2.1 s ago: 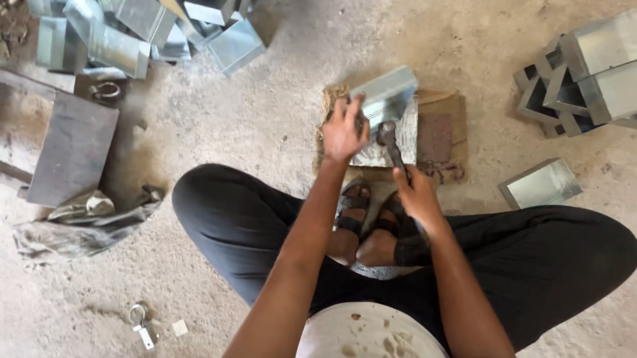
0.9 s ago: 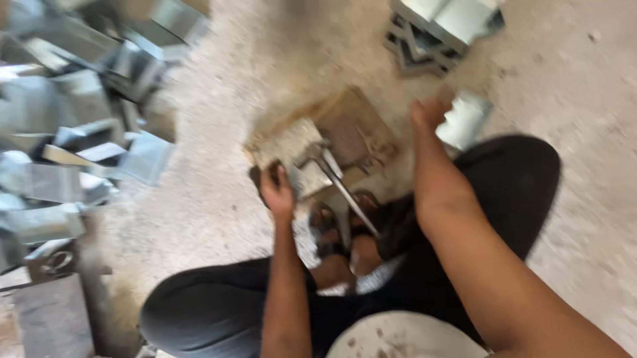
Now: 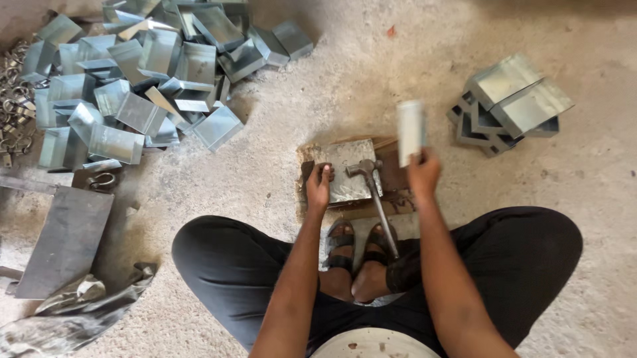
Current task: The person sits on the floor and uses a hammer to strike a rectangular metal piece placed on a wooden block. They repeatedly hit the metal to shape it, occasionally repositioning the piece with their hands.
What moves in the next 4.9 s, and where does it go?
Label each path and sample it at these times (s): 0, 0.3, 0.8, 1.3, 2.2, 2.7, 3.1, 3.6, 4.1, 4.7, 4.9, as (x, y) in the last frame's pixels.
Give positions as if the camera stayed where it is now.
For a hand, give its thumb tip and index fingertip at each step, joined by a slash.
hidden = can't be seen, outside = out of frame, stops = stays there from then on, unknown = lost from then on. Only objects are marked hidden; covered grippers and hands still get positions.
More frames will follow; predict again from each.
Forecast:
ball-peen hammer: (376, 197) (376, 197) (358, 183) (355, 188) (365, 196) (363, 199) (366, 195) (346, 171) (363, 189) (358, 169) (367, 169)
folded sheet-metal box: (411, 132) (332, 196) (310, 196) (297, 200) (324, 191) (310, 185) (308, 187) (311, 189) (300, 162) (300, 171) (302, 172)
left hand: (327, 165)/(330, 164) (325, 185)/(303, 176) (302, 185)/(282, 180) (301, 182)/(269, 187) (306, 180)/(311, 159) (310, 178)/(330, 164) (318, 176)/(329, 164) (320, 176)/(332, 165) (319, 170)/(329, 157) (322, 165)/(322, 166) (324, 167)/(324, 167)
right hand: (412, 154)/(416, 149) (349, 212)/(351, 205) (353, 192)/(375, 169) (346, 202)/(357, 175) (363, 204)/(358, 205) (356, 211)/(371, 188) (362, 202)/(370, 185) (348, 185)/(349, 159) (361, 206)/(369, 185) (361, 185)/(366, 162) (361, 187)/(367, 165)

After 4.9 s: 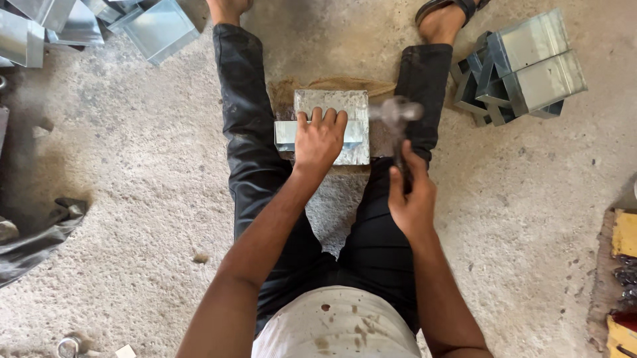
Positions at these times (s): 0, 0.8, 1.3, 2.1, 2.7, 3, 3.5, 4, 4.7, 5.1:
ball-peen hammer: (399, 144) (359, 156) (391, 153) (374, 173) (398, 159) (374, 155) (372, 170) (436, 187) (362, 152) (414, 161)
folded sheet-metal box: (317, 134) (348, 132) (318, 131) (321, 129) (319, 132) (320, 132) (313, 108) (354, 113) (353, 112) (315, 138)
left hand: (336, 124)/(335, 123) (328, 149)/(320, 129) (293, 128)/(286, 100) (320, 116)/(306, 86) (294, 125)/(301, 95) (294, 120)/(301, 97) (336, 125)/(336, 114) (318, 120)/(326, 111) (317, 116)/(330, 120) (352, 109)/(343, 121)
right hand: (390, 166)/(402, 140) (351, 199)/(366, 156) (383, 185)/(402, 148) (366, 187)/(381, 163) (387, 180)/(404, 161) (370, 173)/(379, 154) (366, 186)/(378, 164) (415, 222)/(440, 208) (367, 182)/(369, 158) (404, 186)/(420, 161)

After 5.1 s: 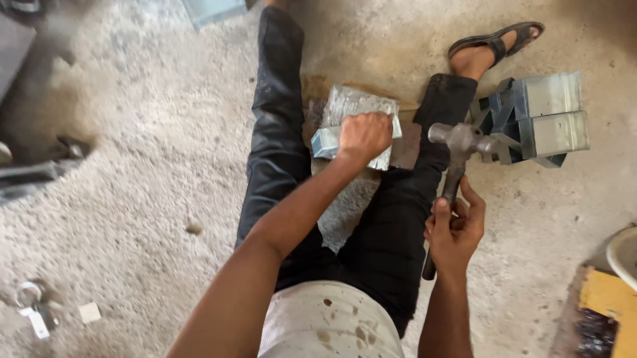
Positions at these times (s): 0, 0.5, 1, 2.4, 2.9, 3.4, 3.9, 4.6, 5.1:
ball-peen hammer: (453, 179) (420, 181) (394, 177) (420, 191) (400, 166) (403, 159) (417, 183) (439, 192) (433, 155)
folded sheet-metal box: (348, 137) (362, 110) (347, 139) (385, 143) (392, 143) (393, 136) (392, 139) (363, 149) (361, 143)
left hand: (393, 118)/(379, 127) (386, 118)/(379, 113) (360, 146)/(371, 125) (356, 153)/(359, 127) (361, 154)/(363, 132) (364, 151)/(366, 128) (365, 152)/(366, 130) (370, 145)/(376, 130) (372, 132)/(373, 130)
right hand: (438, 201)/(457, 181) (401, 192)/(422, 180) (384, 185)/(398, 174) (409, 209)/(425, 190) (403, 197)/(415, 173) (399, 191)/(409, 167) (409, 214)/(423, 193) (424, 225)/(447, 204) (437, 184)/(456, 161)

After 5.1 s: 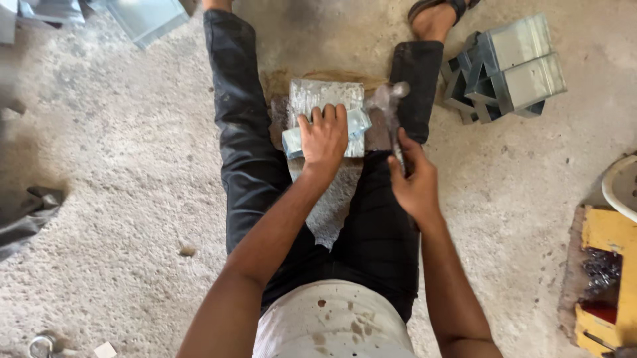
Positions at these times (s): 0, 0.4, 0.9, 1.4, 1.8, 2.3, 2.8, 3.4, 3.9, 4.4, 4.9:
ball-peen hammer: (394, 134) (395, 134) (415, 164) (365, 149) (375, 162) (374, 167) (382, 163) (570, 231) (480, 151) (436, 165) (377, 175)
folded sheet-metal box: (326, 133) (324, 137) (365, 124) (366, 121) (368, 123) (367, 122) (363, 123) (332, 132) (325, 133) (321, 140) (324, 128)
left hand: (335, 121)/(335, 119) (333, 123)/(333, 121) (337, 142)/(336, 120) (336, 140)/(334, 116) (337, 139)/(335, 114) (337, 142)/(336, 119) (336, 143)/(334, 119) (303, 140)/(307, 124) (298, 143)/(303, 127) (292, 136)/(291, 107) (316, 124)/(311, 109)
right hand: (402, 162)/(417, 136) (393, 155)/(400, 131) (402, 198)/(428, 181) (372, 180)/(372, 153) (380, 198)/(384, 176) (380, 195)/(382, 174) (382, 190)/(387, 172) (528, 229)/(576, 218) (446, 195)/(473, 169) (426, 199)/(442, 174) (372, 192)/(380, 173)

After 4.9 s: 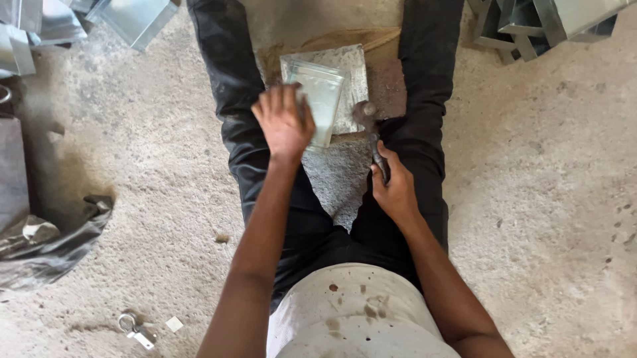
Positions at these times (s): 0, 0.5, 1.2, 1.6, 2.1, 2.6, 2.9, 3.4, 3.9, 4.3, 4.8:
ball-peen hammer: (376, 147) (377, 145) (378, 126) (373, 141) (398, 168) (325, 121) (351, 106) (343, 113) (393, 124) (343, 120) (371, 111)
folded sheet-metal box: (314, 102) (315, 105) (316, 114) (302, 103) (337, 85) (336, 81) (337, 75) (340, 79) (346, 88) (343, 87) (337, 85)
left hand: (304, 100)/(296, 84) (293, 103)/(277, 74) (288, 107)/(289, 71) (339, 115)/(325, 100) (294, 105)/(301, 91) (299, 99)/(314, 96) (300, 97)/(314, 94) (304, 97)/(318, 94) (305, 99)/(318, 91) (300, 101)/(313, 91) (298, 96)/(313, 91)
right hand: (373, 166)/(379, 145) (373, 165)/(379, 145) (378, 146)/(384, 127) (371, 161)/(377, 141) (389, 210)/(409, 190) (350, 159)/(343, 134) (351, 151)/(356, 132) (363, 146)/(364, 119) (394, 152)/(400, 121) (349, 156)/(350, 139) (379, 150)/(384, 124)

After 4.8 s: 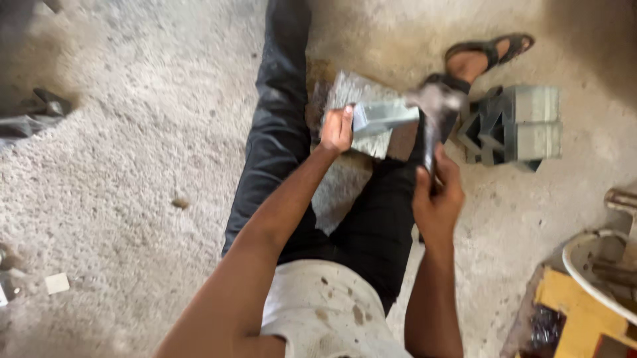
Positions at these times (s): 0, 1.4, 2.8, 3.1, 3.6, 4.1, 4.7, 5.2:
ball-peen hammer: (430, 142) (448, 157) (412, 151) (403, 173) (394, 164) (399, 144) (383, 162) (383, 162)
folded sheet-metal box: (384, 116) (373, 124) (393, 113) (341, 100) (338, 126) (337, 129) (351, 119) (351, 119)
left hand: (352, 108)/(359, 112) (379, 106)/(364, 120) (362, 103)/(365, 105) (361, 122)/(359, 122) (321, 115)/(324, 81) (319, 117)/(320, 84) (304, 92)/(314, 103) (311, 93)/(317, 104)
right hand: (422, 174)/(435, 156) (432, 183)/(449, 165) (411, 182)/(422, 163) (393, 187)/(407, 174) (385, 182)/(398, 166) (392, 161)/(403, 146) (378, 172)/(381, 168) (380, 169)/(378, 167)

